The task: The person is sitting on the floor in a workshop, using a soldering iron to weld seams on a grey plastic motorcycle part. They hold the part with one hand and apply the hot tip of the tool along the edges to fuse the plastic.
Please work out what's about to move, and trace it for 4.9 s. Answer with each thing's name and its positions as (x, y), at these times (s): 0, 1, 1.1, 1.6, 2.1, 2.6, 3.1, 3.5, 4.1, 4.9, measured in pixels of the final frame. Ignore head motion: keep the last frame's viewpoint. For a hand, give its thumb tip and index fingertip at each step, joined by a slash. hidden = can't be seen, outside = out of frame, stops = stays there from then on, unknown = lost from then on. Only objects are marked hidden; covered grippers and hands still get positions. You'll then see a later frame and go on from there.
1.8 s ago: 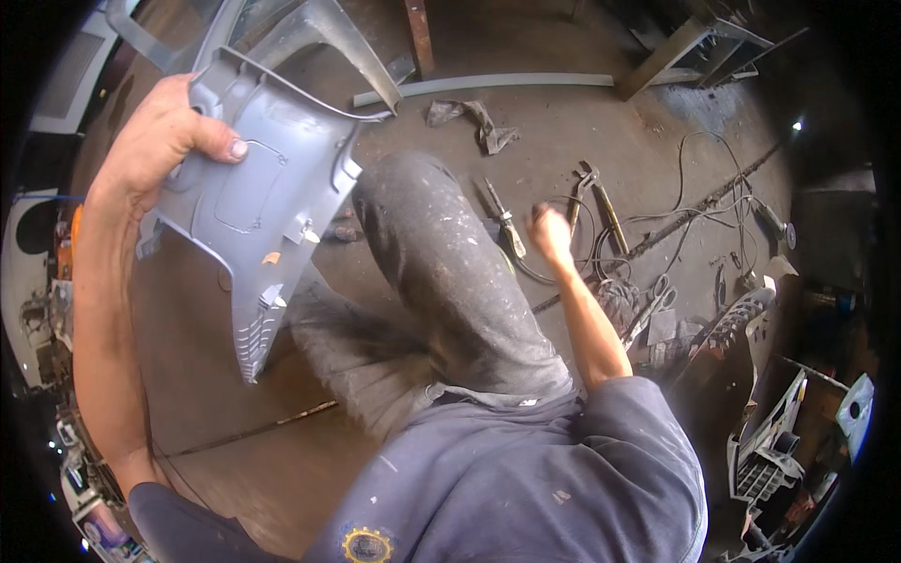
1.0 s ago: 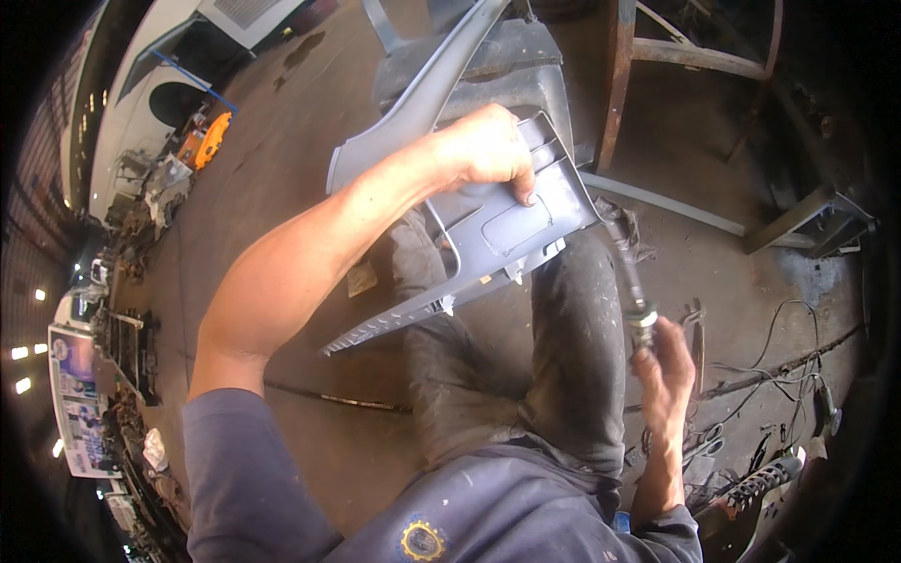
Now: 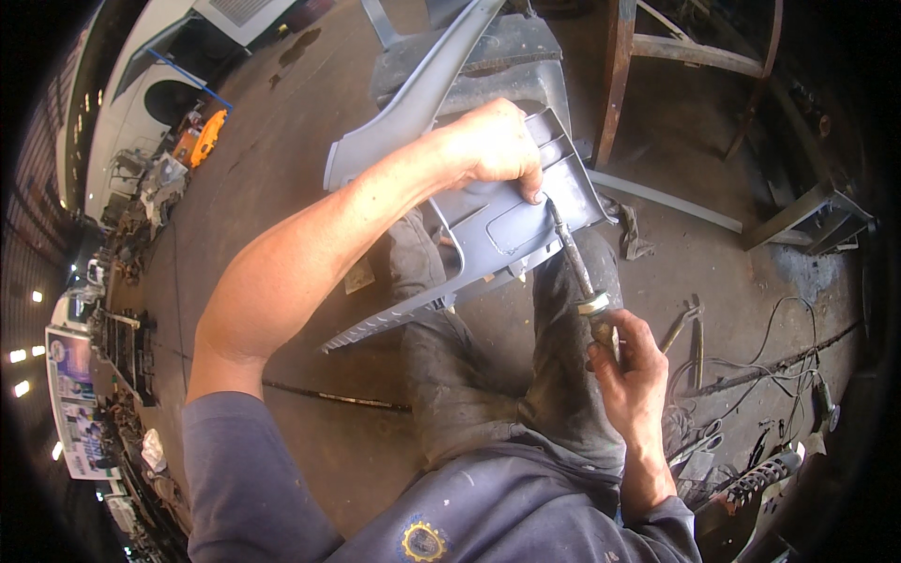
right hand: (594, 348)/(604, 318) (610, 350)/(618, 312) stops

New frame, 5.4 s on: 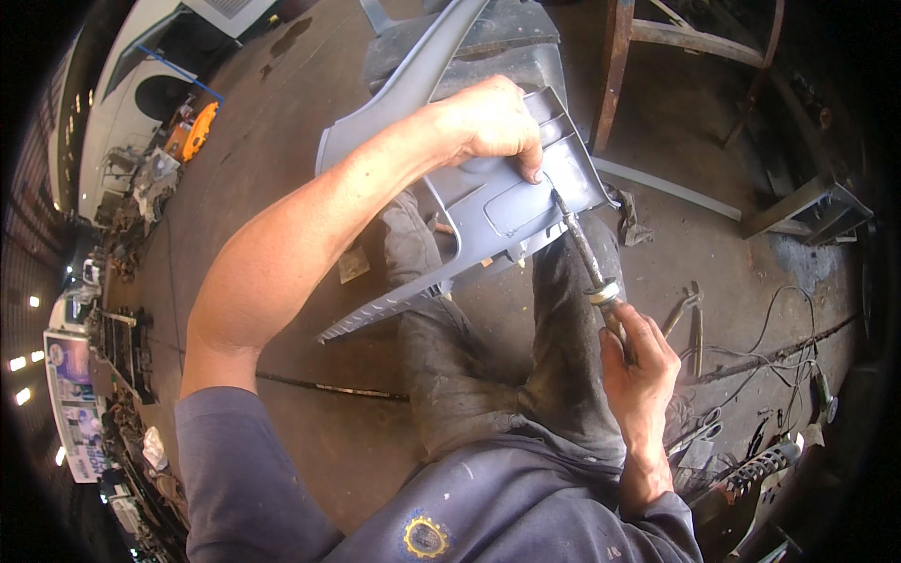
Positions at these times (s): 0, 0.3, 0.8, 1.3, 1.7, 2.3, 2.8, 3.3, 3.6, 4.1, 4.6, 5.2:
grey plastic trim panel with oval slot and pointed tail: (510, 208) (510, 208) (512, 208) (507, 209) (507, 201) (505, 208) (512, 214) (506, 208) (512, 201) (519, 199) (523, 200) (522, 188)
soldering iron: (602, 290) (603, 293) (605, 291) (606, 293) (657, 287) (621, 333) stops
left hand: (535, 185)/(530, 157) (535, 185)/(530, 155) (537, 178)/(531, 158) (533, 180)/(528, 153) (523, 171)/(527, 153) (523, 183)/(522, 161) (526, 182)/(530, 161) (526, 173)/(522, 140) (462, 189)/(446, 168) (492, 211)/(480, 178) (494, 208)/(482, 171) (492, 192)/(478, 161)
right hand: (613, 339)/(618, 305) (613, 342)/(618, 308) (614, 340)/(618, 308) (621, 340)/(628, 309) (640, 304)/(646, 304) (627, 222)/(661, 176) (553, 205)/(565, 115) (544, 203)/(531, 122) (541, 194)/(542, 114) (550, 191)/(537, 119) (550, 184)/(543, 120) (567, 175)/(554, 113)

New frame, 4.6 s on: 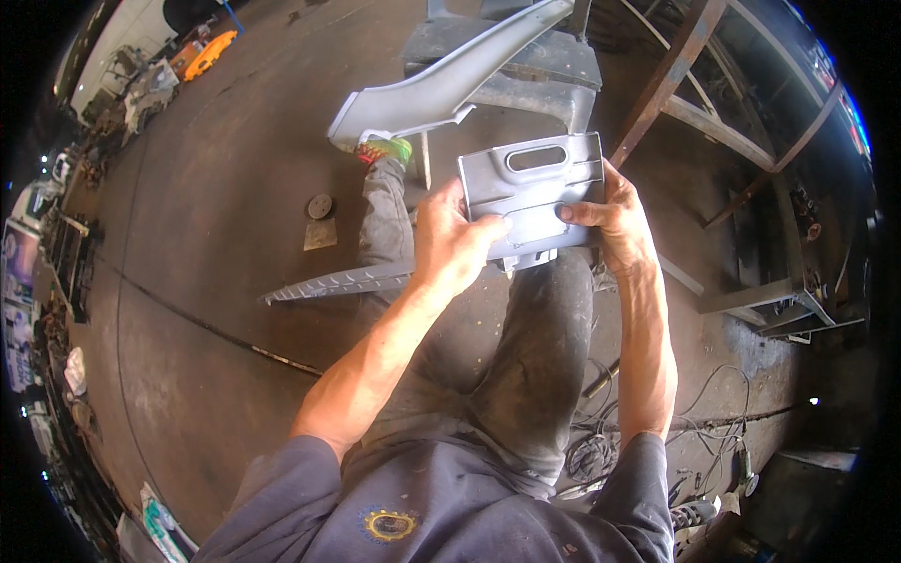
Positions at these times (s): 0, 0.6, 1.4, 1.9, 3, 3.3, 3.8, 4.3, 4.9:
grey plastic trim panel with oval slot and pointed tail: (528, 222) (530, 210) (545, 283) (538, 277) (532, 268) stops
soldering iron: (602, 377) (602, 377) (595, 352) (648, 325) (592, 281) (589, 277) (601, 253) (595, 248) (586, 251)
left hand: (501, 222)/(499, 184) (503, 206)/(496, 173) (520, 273)/(521, 234) (516, 266)/(496, 237) (508, 260)/(498, 239) (510, 260)/(501, 243) (515, 254)/(508, 228) stops
right hand: (559, 216)/(567, 156) (577, 212)/(578, 153) (586, 359)/(586, 364) (635, 359)/(643, 336) (574, 304)/(602, 285) (570, 302)/(603, 284) (563, 277)/(617, 237) (557, 271)/(612, 226) (557, 271)/(616, 224)

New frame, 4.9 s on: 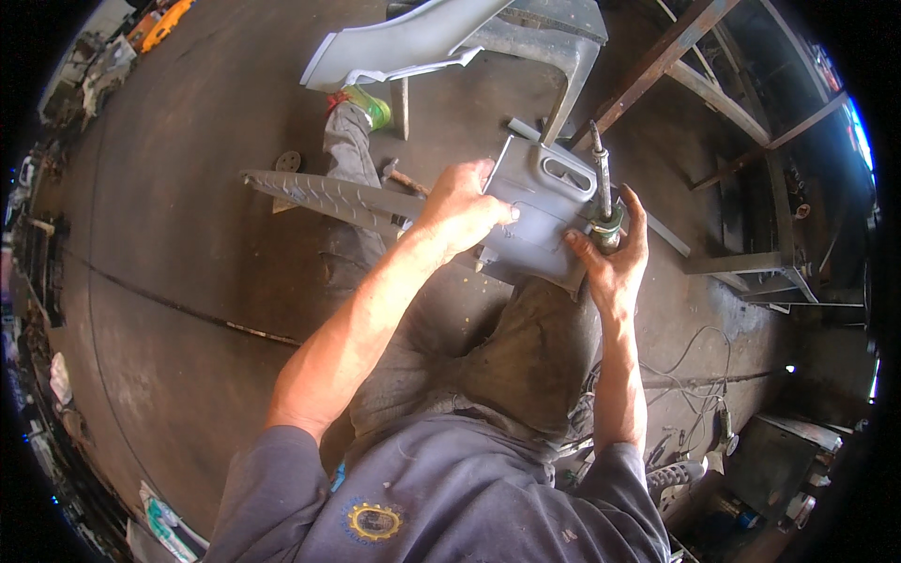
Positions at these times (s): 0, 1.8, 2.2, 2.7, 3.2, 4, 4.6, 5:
soldering iron: (605, 218) (608, 277) (608, 272) (610, 269) (615, 272) (612, 269) (614, 277) (614, 277)
right hand: (563, 234)/(624, 187) (642, 317)/(632, 283) (645, 311)/(634, 278) (644, 305)/(632, 270) (647, 313)/(638, 277) (643, 309)/(633, 275) (642, 318)/(635, 282) (641, 318)/(633, 281)

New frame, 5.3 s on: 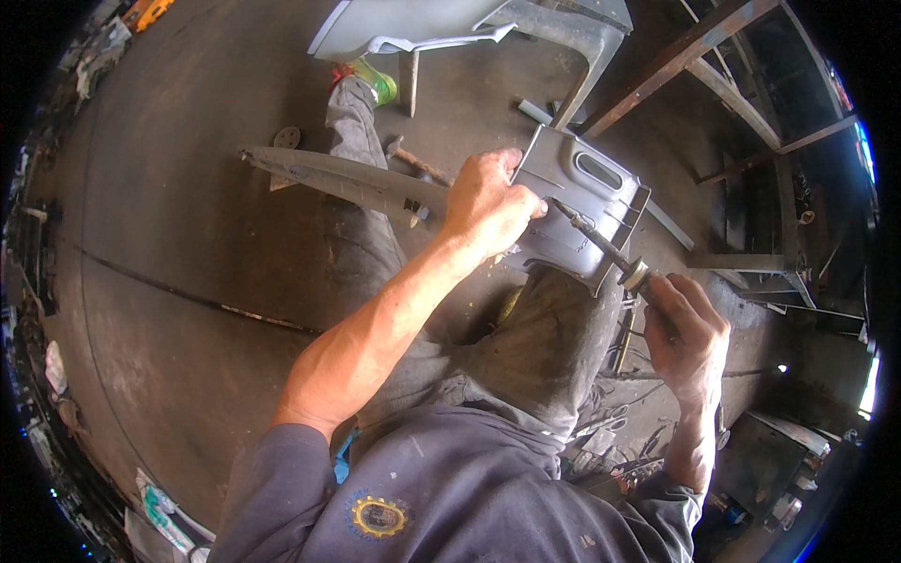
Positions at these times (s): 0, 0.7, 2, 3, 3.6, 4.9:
grey plastic trim panel with oval slot and pointed tail: (559, 227) (557, 226) (557, 226) (543, 221) (553, 221) (605, 183)
soldering iron: (632, 272) (632, 269) (630, 273) (627, 195) (688, 243) (716, 196)
left hand: (535, 206)/(527, 180) (533, 206)/(530, 176) (533, 209)/(530, 181) (531, 202)/(529, 173) (526, 199)/(523, 174) (581, 158)/(579, 152)
right hand: (659, 315)/(654, 278) (658, 313)/(653, 273) (655, 317)/(652, 279) (589, 228)/(609, 210) (645, 252)/(658, 241) (676, 214)/(686, 213)

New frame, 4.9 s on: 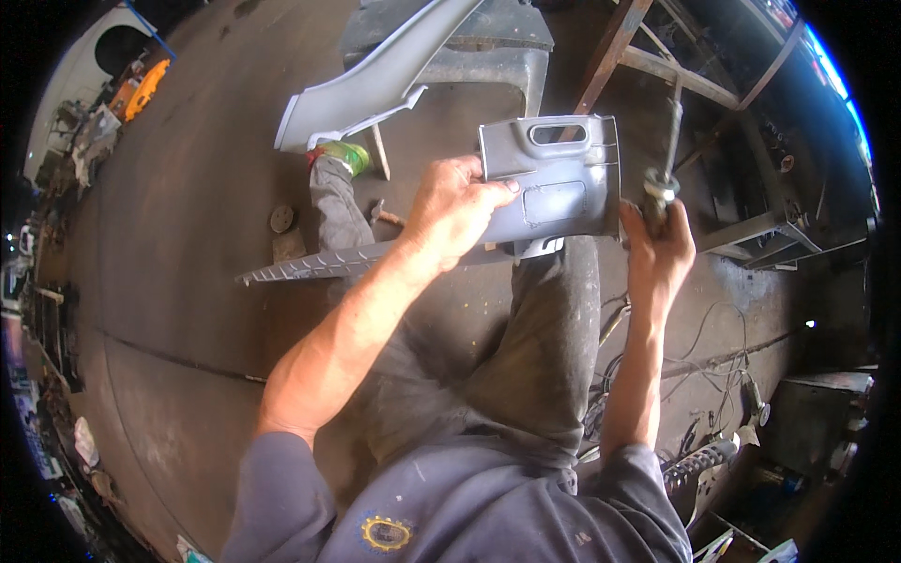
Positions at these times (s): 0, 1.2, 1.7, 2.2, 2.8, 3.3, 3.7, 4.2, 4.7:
grey plastic trim panel with oval slot and pointed tail: (543, 204) (538, 213) (533, 220) (520, 196) (514, 196) (488, 225) (498, 229) (519, 249) (503, 250)
soldering iron: (662, 180) (645, 301) (625, 280) (635, 274) (633, 255) (637, 254) (640, 245) (646, 264) (632, 259)
left hand: (513, 189)/(515, 183) (529, 195)/(530, 183) (528, 206)/(521, 170) (538, 198)/(506, 93) (460, 227)/(471, 208) (451, 221)/(426, 193) (475, 242)/(443, 201) (524, 231)/(462, 121) (521, 245)/(540, 171)
right hand: (625, 212)/(638, 207) (622, 324)/(635, 306) (609, 305)/(615, 295) (616, 290)/(621, 286) (603, 260)/(604, 256) (596, 263)/(603, 255) (605, 248)/(610, 241) (592, 283)/(604, 267) (581, 283)/(593, 266)

